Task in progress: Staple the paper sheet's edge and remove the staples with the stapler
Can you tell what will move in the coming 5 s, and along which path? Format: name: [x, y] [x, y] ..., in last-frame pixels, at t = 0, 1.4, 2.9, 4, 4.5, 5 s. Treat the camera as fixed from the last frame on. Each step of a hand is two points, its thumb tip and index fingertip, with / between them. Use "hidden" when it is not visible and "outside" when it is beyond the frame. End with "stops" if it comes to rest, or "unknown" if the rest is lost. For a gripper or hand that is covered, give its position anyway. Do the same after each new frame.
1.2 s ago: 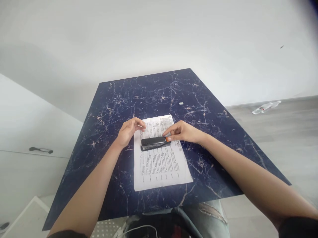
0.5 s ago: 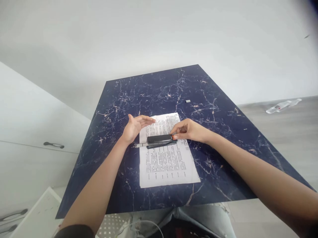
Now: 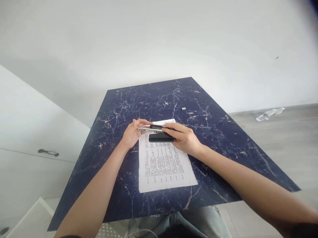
black stapler with orange button: [162, 133] [159, 147] [169, 134] [164, 136] [191, 126] [208, 119]
printed paper sheets: [165, 157] [165, 157] [165, 157] [165, 157] [175, 151] [173, 149]
left hand: [136, 118]/[149, 122] [142, 131]/[146, 127] [158, 138]/[157, 136] [156, 136]/[156, 132] [152, 130]/[153, 131] [150, 132]/[154, 130]
right hand: [169, 135]/[160, 133] [163, 153]/[161, 149] [172, 139]/[171, 136] [163, 144]/[164, 139] [192, 131]/[198, 128] [202, 120]/[211, 120]

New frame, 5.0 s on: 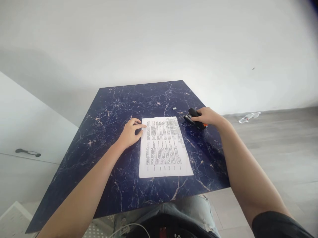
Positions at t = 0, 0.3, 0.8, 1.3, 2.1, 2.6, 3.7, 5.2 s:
black stapler with orange button: [195, 119] [195, 118] [194, 120] [194, 120] [193, 120] [194, 117] [199, 144] [153, 146]
printed paper sheets: [163, 145] [164, 146] [164, 146] [164, 146] [164, 146] [165, 146] [206, 154] [105, 156]
left hand: [142, 130]/[146, 128] [143, 131]/[144, 128] [144, 132]/[145, 128] [144, 131]/[145, 128] [144, 131]/[145, 127] [144, 132]/[146, 129] [138, 123]/[141, 123] [41, 136]/[19, 134]
right hand: [190, 119]/[198, 120] [186, 116]/[191, 113] [188, 107]/[185, 107] [186, 113]/[185, 111] [187, 109]/[186, 104] [188, 118]/[195, 110] [203, 130]/[192, 128] [97, 135]/[95, 127]

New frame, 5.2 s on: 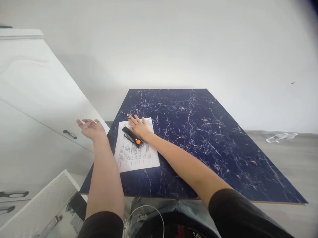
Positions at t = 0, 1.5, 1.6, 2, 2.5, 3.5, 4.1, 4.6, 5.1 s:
black stapler with orange button: [132, 137] [132, 137] [132, 137] [175, 141] [205, 128] [174, 141] [175, 134] stops
printed paper sheets: [136, 145] [182, 154] [184, 154] [184, 155] [181, 151] [180, 148] [177, 142] stops
left hand: [91, 121]/[79, 117] [168, 131]/[173, 127] [168, 131]/[172, 127] [169, 129]/[172, 124] [169, 127]/[172, 123] [170, 129]/[174, 124] [166, 124]/[166, 120] [169, 123]/[170, 122] [167, 120]/[168, 120]

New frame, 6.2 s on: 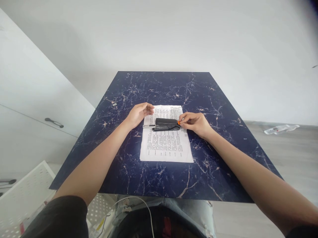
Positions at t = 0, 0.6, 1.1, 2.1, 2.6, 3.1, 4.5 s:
black stapler with orange button: [166, 124] [170, 123] [175, 119] [167, 126] [174, 125] [169, 124] [165, 126]
left hand: [148, 103]/[153, 108] [148, 103]/[153, 105] [153, 109]/[159, 114] [157, 111]/[160, 105] [172, 124]/[178, 124] [171, 126]/[175, 124] [145, 112]/[147, 111]
right hand: [181, 125]/[182, 125] [177, 127]/[175, 121] [186, 128]/[177, 125] [173, 128]/[173, 120] [173, 131]/[174, 119] [176, 128]/[176, 116] [170, 130]/[165, 119]

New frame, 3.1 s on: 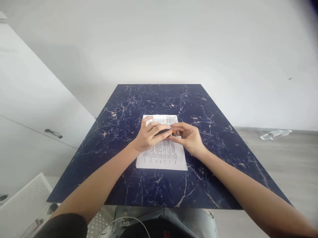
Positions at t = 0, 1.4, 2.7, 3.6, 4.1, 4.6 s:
black stapler with orange button: [165, 133] [162, 135] [171, 129] [171, 132] [169, 133] [187, 125]
left hand: [167, 135]/[170, 132] [143, 122]/[145, 121] [159, 130]/[159, 129] [152, 132]/[155, 130] [158, 131]/[161, 129] [151, 125]/[149, 121]
right hand: [171, 136]/[171, 125] [166, 139]/[162, 128] [175, 133]/[172, 126] [175, 135]/[172, 128] [170, 137]/[170, 129] [187, 126]/[182, 117]

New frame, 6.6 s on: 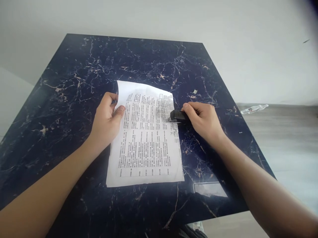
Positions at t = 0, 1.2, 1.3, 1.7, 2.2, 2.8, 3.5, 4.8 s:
black stapler with orange button: [181, 116] [176, 117] [175, 117] [175, 117] [169, 119] [175, 116] [188, 110] hidden
printed paper sheets: [146, 134] [143, 135] [142, 135] [143, 135] [142, 137] [142, 138] [144, 138] [139, 130]
left hand: [127, 108]/[122, 103] [130, 105]/[122, 104] [130, 105]/[123, 104] [127, 106]/[123, 104] [130, 107]/[123, 104] [129, 107]/[123, 105] [126, 107]/[122, 104] [109, 99]/[100, 81]
right hand: [186, 104]/[189, 118] [180, 106]/[191, 120] [179, 107]/[191, 120] [180, 108]/[192, 120] [173, 108]/[177, 122] [183, 103]/[181, 118] [196, 95]/[196, 111] [176, 118]/[182, 111]

